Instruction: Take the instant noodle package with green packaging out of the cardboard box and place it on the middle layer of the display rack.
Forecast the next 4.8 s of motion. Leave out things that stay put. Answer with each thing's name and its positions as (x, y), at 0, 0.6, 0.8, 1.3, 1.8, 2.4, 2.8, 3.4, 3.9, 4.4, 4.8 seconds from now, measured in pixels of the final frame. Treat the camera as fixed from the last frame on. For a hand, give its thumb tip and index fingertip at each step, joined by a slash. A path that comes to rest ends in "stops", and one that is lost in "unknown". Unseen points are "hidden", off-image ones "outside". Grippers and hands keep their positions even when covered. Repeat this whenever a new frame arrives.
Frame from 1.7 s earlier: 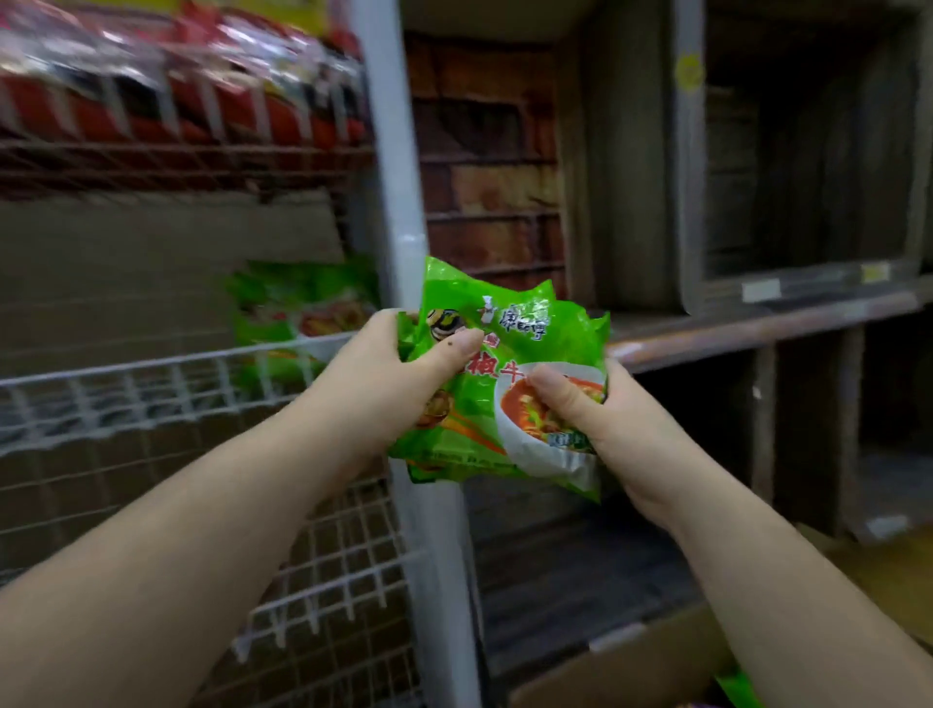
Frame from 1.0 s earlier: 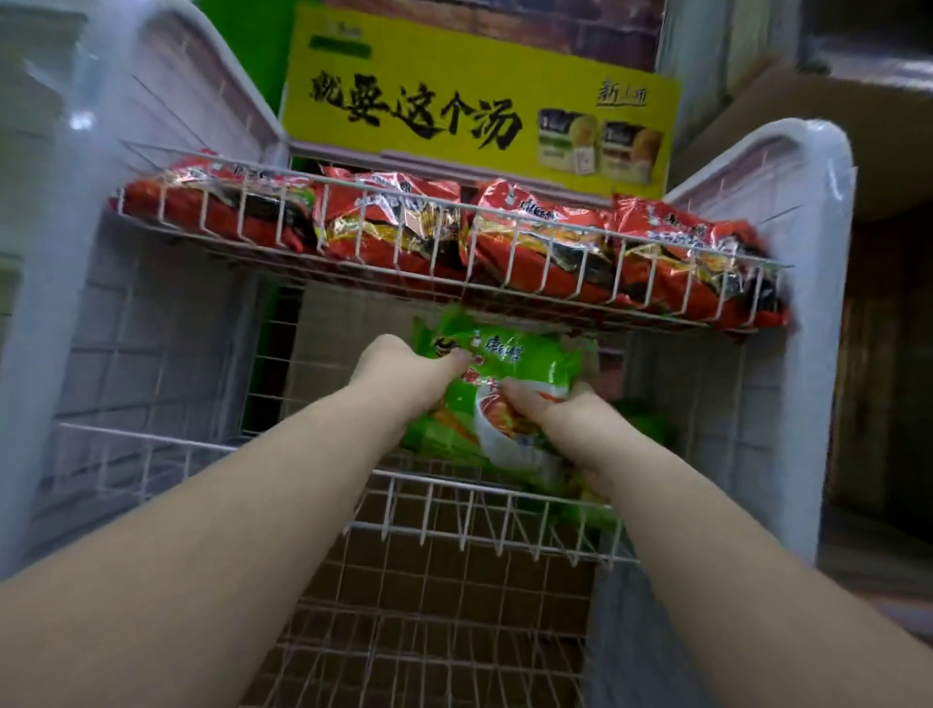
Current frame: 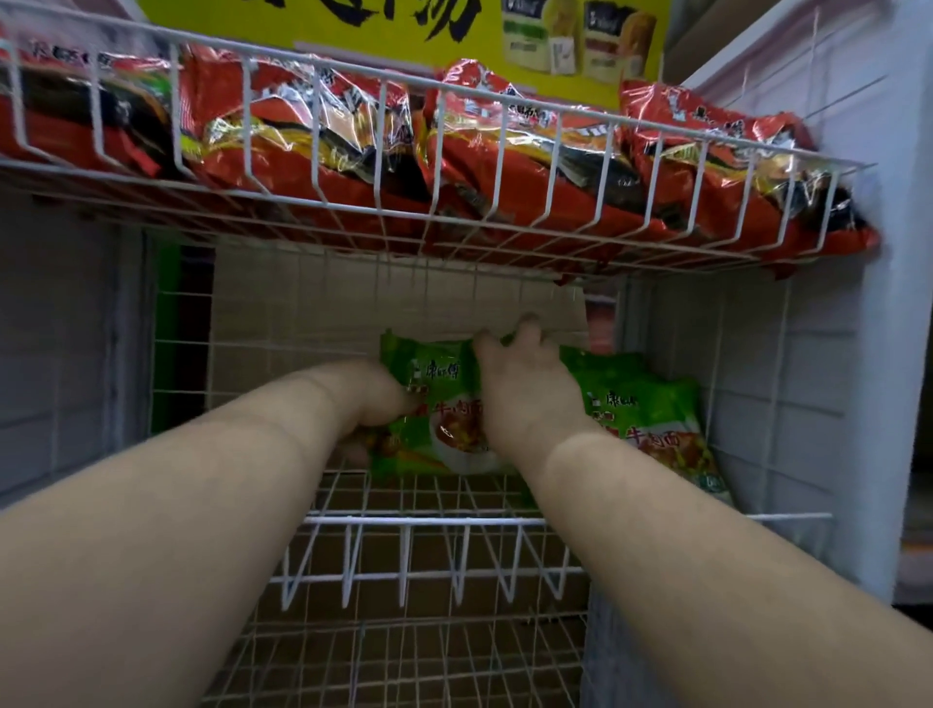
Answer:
left hand: (428, 401)/(410, 419) (425, 422)/(410, 420) (472, 404)/(465, 391) outside/(929, 634) outside outside outside outside outside outside outside
right hand: (511, 406)/(485, 333) (478, 436)/(466, 420) (510, 406)/(492, 381) outside outside outside outside outside outside outside outside

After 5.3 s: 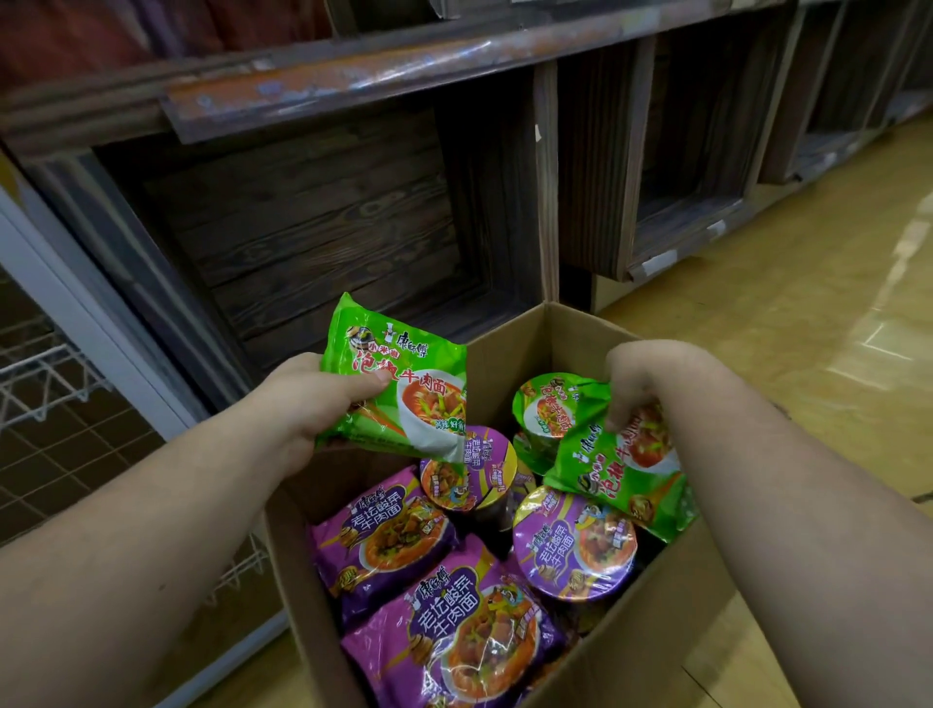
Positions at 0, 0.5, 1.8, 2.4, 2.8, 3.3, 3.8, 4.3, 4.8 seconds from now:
green instant noodle packet: (397, 382) (256, 255) outside outside outside outside outside stops
green instant noodle packet: (624, 455) (459, 292) outside hidden hidden hidden hidden hidden hidden
left hand: (392, 379)/(385, 380) (219, 250)/(222, 251) unknown
right hand: (610, 434)/(627, 407) (455, 249)/(462, 250) outside outside outside outside outside outside (263, 425)/(263, 402)

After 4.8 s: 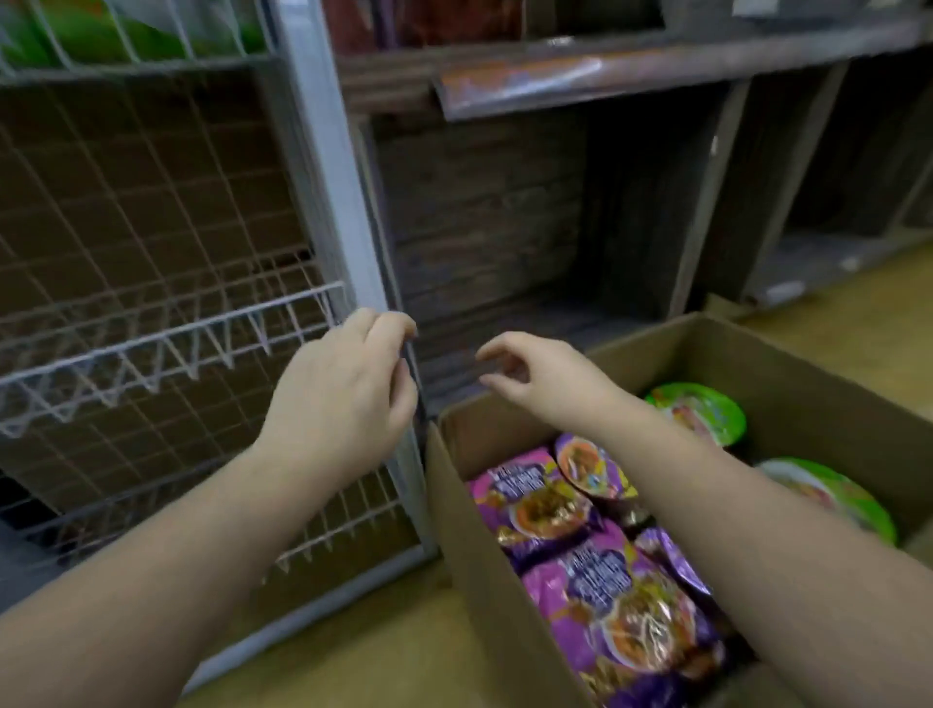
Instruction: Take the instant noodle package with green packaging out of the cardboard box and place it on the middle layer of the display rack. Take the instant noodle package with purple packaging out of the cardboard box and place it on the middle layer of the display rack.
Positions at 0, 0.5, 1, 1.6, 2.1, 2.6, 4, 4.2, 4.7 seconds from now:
purple instant noodle packet: (532, 504) (532, 504) (538, 513) (540, 511) (563, 359) outside outside outside outside
left hand: (409, 361)/(412, 332) (509, 467)/(522, 436) (494, 476)/(516, 434) (505, 469)/(515, 436) (505, 363)/(454, 321) outside outside outside outside
right hand: (482, 382)/(477, 361) (568, 461)/(582, 474) (525, 478)/(564, 509) (503, 487)/(545, 477) (562, 345)/(569, 332) outside outside outside outside

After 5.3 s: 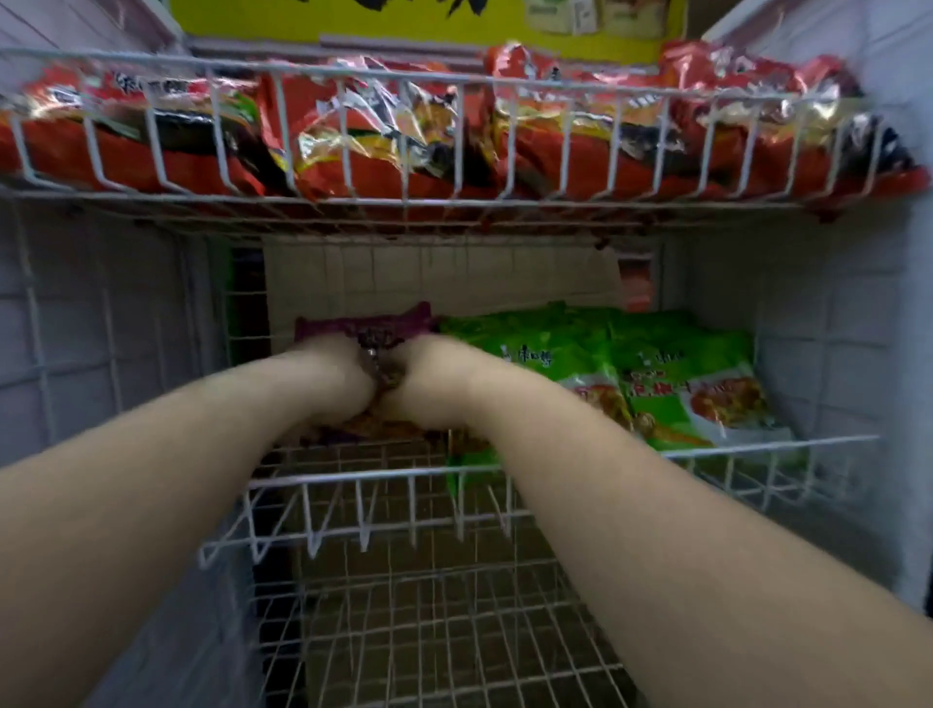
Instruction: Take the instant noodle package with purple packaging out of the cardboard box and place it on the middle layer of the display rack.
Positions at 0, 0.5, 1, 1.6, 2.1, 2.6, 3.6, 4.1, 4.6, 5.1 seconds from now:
left hand: (382, 384)/(373, 407) (630, 358)/(632, 373) outside outside outside outside outside outside outside outside
right hand: (368, 406)/(378, 398) (640, 392)/(612, 340) outside outside outside outside outside outside outside outside

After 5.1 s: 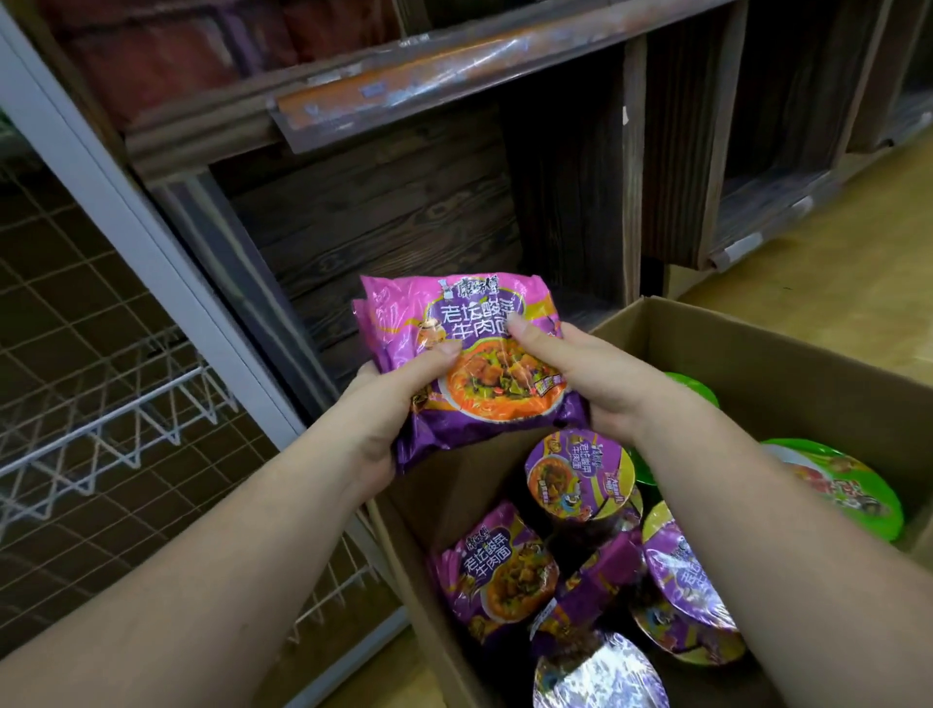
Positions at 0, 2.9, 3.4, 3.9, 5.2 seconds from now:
pair of purple instant noodle packets: (466, 362) outside outside hidden hidden
right hand: (502, 322)/(503, 328) outside outside outside (493, 360)/(504, 368)

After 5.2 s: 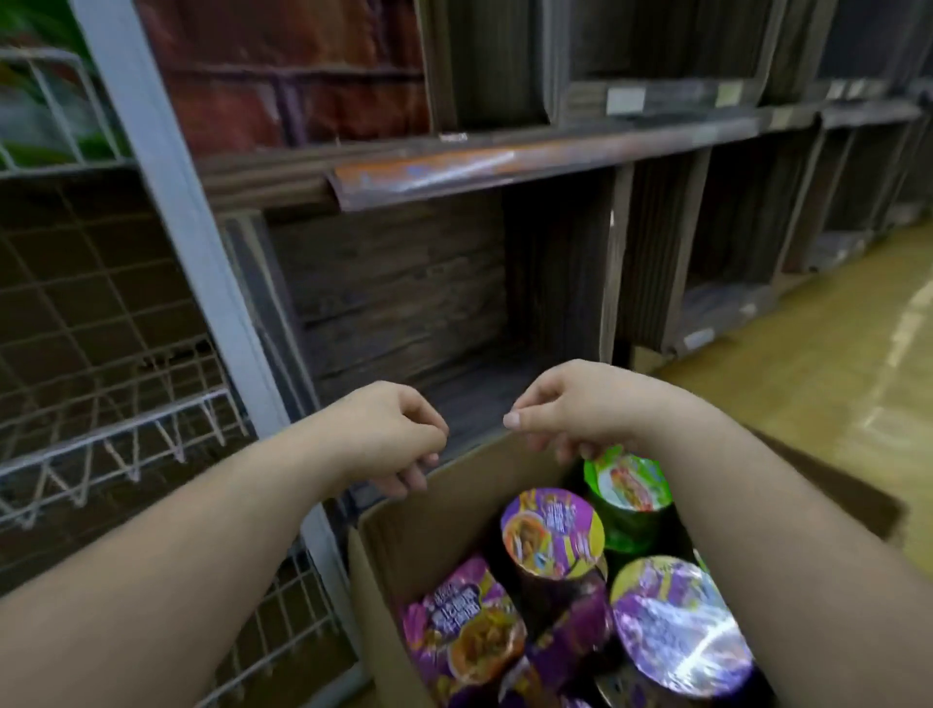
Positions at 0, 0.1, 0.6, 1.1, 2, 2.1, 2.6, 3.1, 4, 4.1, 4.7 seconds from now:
purple instant noodle packet: (561, 645) (561, 645) (561, 645) (562, 620) (458, 498) (454, 505) (439, 515) (429, 501) (273, 386) (200, 364) outside
purple instant noodle packet: (464, 631) (464, 631) (464, 631) (464, 631) (464, 631) (464, 631) (475, 634) (534, 518) (398, 324) (331, 298) outside
left hand: (436, 434)/(448, 435) (449, 469)/(462, 470) (575, 661)/(528, 599) (548, 639)/(525, 614) (443, 487)/(451, 497) (435, 492)/(442, 504) (404, 510)/(422, 515) (393, 507)/(403, 501) (268, 369)/(308, 355) (210, 338)/(260, 326) outside
right hand: (502, 413)/(509, 422) (515, 451)/(522, 456) (526, 537)/(522, 540) (564, 558)/(566, 568) (548, 596)/(560, 619) (515, 611)/(535, 622) (473, 620)/(495, 626) (532, 496)/(534, 497) (472, 305)/(443, 321) (416, 278)/(394, 292) outside

